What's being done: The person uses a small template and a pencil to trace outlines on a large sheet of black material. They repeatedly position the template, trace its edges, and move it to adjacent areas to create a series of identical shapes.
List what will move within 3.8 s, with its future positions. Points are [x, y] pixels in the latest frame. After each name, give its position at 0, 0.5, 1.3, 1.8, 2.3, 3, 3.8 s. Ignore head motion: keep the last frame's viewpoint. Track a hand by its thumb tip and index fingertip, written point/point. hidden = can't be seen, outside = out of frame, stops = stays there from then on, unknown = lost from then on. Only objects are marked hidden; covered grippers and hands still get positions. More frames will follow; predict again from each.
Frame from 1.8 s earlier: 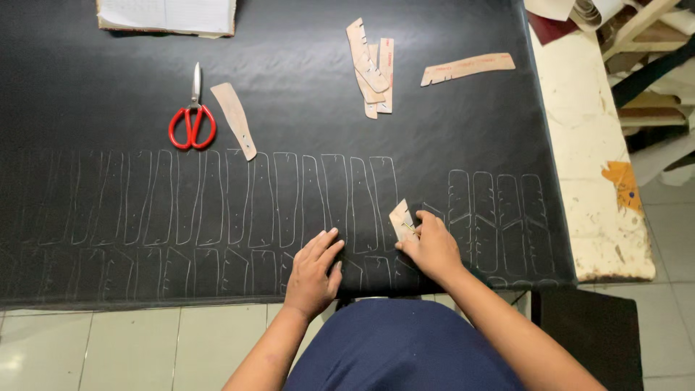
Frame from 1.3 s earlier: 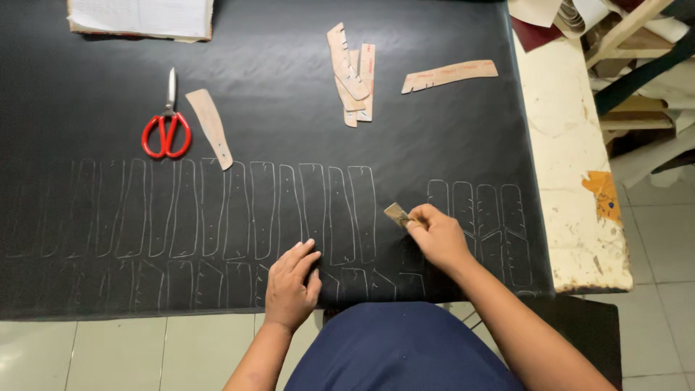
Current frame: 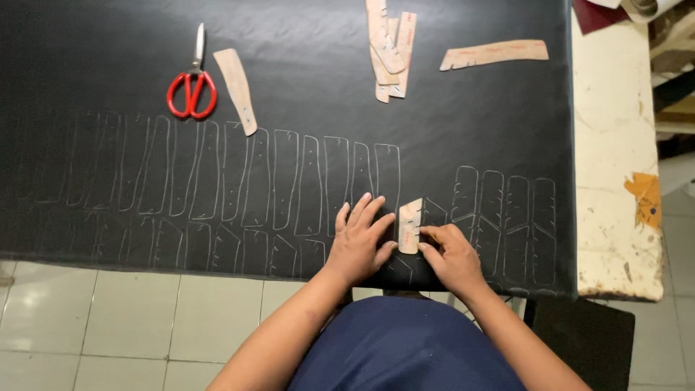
small notched cardboard template: [409, 226] [408, 238] [409, 247] [409, 247] [409, 247] hidden hidden
thin yellow pencil: hidden hidden hidden [426, 225] [392, 239] hidden hidden
left hand: [393, 246]/[392, 218] [378, 251]/[378, 231] [398, 270]/[397, 244] [345, 289]/[341, 267] [285, 314]/[284, 290] [105, 309]/[98, 294] outside
right hand: [422, 246]/[421, 231] [423, 268]/[428, 246] [429, 272]/[428, 254] [421, 235]/[429, 223] [382, 241]/[390, 228] [166, 236]/[164, 227] outside

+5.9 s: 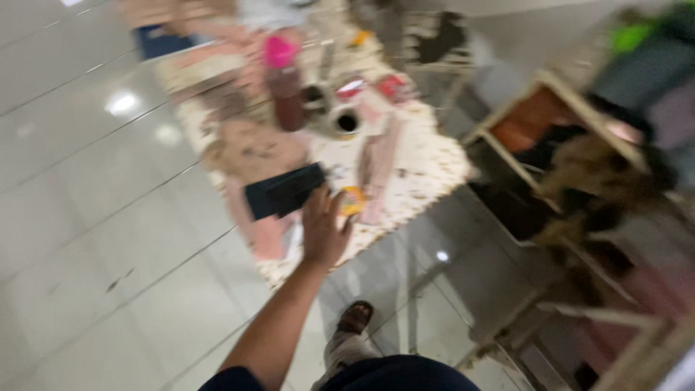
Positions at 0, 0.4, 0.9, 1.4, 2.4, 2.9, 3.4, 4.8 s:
left hand: [352, 215]/[339, 187] [351, 233]/[341, 195] [427, 363]/[433, 326] outside outside outside outside outside

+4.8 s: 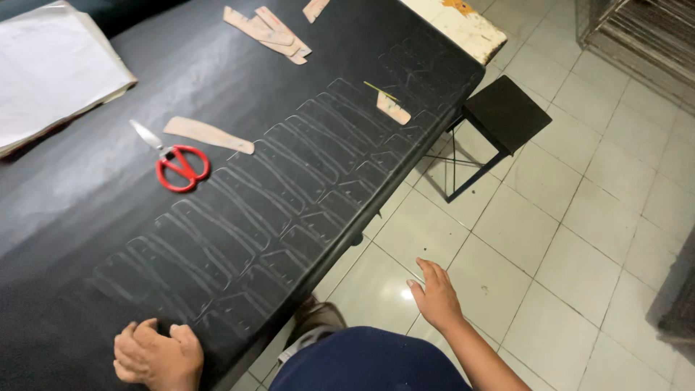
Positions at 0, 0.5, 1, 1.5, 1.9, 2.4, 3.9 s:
thin yellow pencil: [380, 91] [380, 91] [380, 91] [380, 91] [397, 87] [417, 83] hidden
left hand: [178, 317]/[155, 320] [364, 153]/[357, 135] [395, 112]/[384, 93] [409, 100]/[390, 89] [409, 107]/[386, 95] [408, 106]/[388, 92] [407, 107]/[395, 99]
right hand: [410, 281]/[419, 259] [450, 181]/[450, 174] [450, 89]/[446, 88] [412, 59]/[404, 55] [375, 76]/[369, 63] [413, 63]/[401, 68] [421, 101]/[406, 89]

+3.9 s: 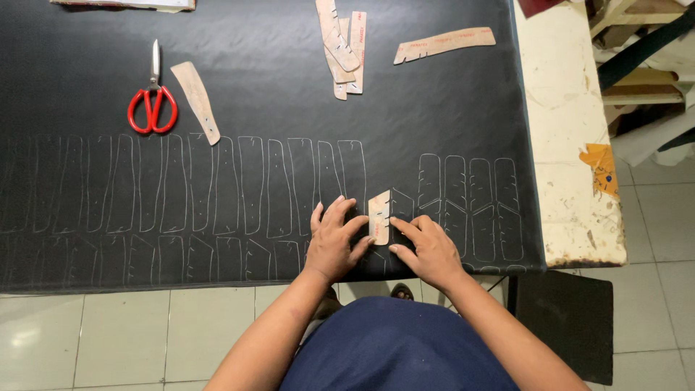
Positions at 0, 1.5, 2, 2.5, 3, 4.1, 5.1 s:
small notched cardboard template: [379, 218] [377, 219] [378, 219] [381, 210] [395, 192] [399, 175] [399, 178]
left hand: [370, 239]/[366, 220] [373, 242]/[367, 201] [376, 236]/[381, 199] [378, 224]/[380, 190] [379, 201]/[376, 198] [389, 192]/[390, 174] [388, 191]/[390, 177]
right hand: [393, 249]/[393, 221] [394, 252]/[397, 217] [393, 252]/[394, 217] [390, 258]/[394, 219] [403, 224]/[402, 217] [414, 207]/[412, 184] [413, 210]/[410, 185]

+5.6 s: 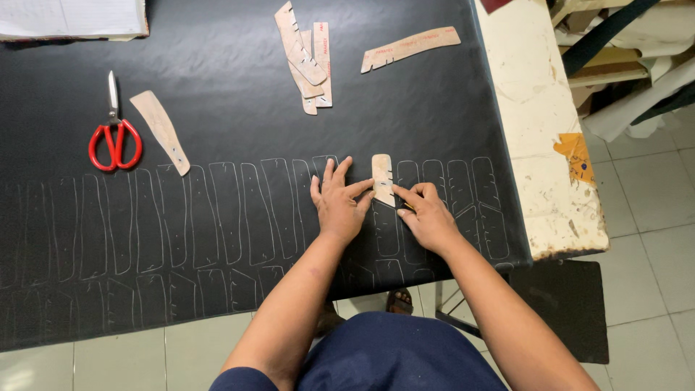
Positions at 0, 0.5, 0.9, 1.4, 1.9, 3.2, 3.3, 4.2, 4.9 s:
thin yellow pencil: hidden hidden [387, 179] [373, 183] [389, 152] [405, 197] [408, 203] [405, 177] [405, 189]
left hand: [373, 195]/[373, 182] [376, 205]/[382, 197] [396, 216]/[379, 189] [392, 215]/[379, 188] [394, 212]/[379, 187] [372, 219]/[383, 201] [371, 218]/[383, 198] [366, 216]/[383, 197] [363, 221]/[381, 198]
right hand: [399, 213]/[395, 187] [400, 218]/[396, 190] [387, 169]/[387, 170] [370, 173]/[374, 178] [389, 149]/[388, 149] [404, 198]/[402, 194] [405, 202]/[405, 199] [406, 179]/[403, 172] [407, 186]/[399, 191]

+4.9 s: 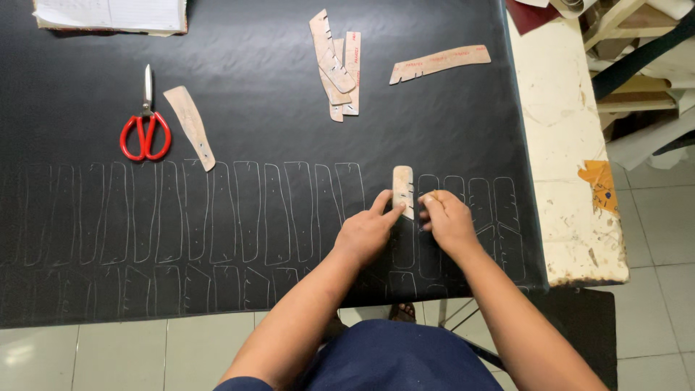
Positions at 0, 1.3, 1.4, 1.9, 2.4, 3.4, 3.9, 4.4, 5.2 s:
small notched cardboard template: [404, 191] [410, 198] [436, 191] [496, 190] [452, 202] [497, 158] stops
thin yellow pencil: [427, 199] [429, 171] hidden hidden hidden [531, 138] hidden hidden hidden
left hand: [380, 227]/[401, 206] [373, 215]/[370, 196] [376, 215]/[373, 198] [380, 216]/[378, 204] [381, 216]/[377, 204] [424, 199]/[423, 184] [490, 171]/[488, 147] [492, 170]/[488, 146] [492, 173]/[497, 161]
right hand: [429, 197]/[420, 201] [417, 179]/[424, 172] [446, 176]/[444, 170] [499, 217]/[504, 209] [459, 216]/[463, 192] [515, 142]/[515, 136] [510, 167]/[505, 150] stops

